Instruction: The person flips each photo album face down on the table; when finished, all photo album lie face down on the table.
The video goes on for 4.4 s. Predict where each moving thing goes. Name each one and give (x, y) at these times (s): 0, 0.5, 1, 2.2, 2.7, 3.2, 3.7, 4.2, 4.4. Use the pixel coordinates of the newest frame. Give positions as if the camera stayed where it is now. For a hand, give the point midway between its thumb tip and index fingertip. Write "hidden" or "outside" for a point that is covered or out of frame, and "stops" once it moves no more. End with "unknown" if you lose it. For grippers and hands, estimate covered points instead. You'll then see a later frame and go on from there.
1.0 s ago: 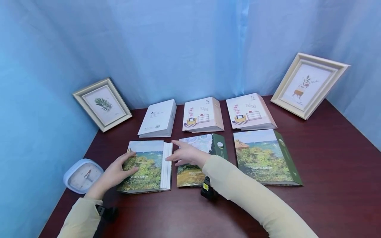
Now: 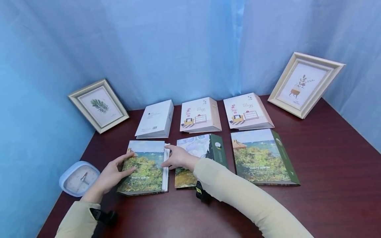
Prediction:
green photo album with coastal painting cover: (145, 167) (144, 165) (142, 164) (143, 164) (148, 162) (154, 161) (155, 161) (153, 161) (150, 162)
left hand: (140, 159) (137, 157) (135, 153) (143, 148) (145, 149) (154, 155) (156, 167) (155, 170) (152, 170)
right hand: (166, 155) (163, 159) (159, 160) (153, 157) (156, 155) (163, 148) (165, 149) (163, 151) (163, 152)

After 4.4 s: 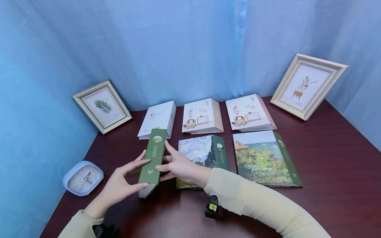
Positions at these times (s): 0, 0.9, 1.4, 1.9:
right hand: (165, 152) (167, 156) (167, 159) unknown

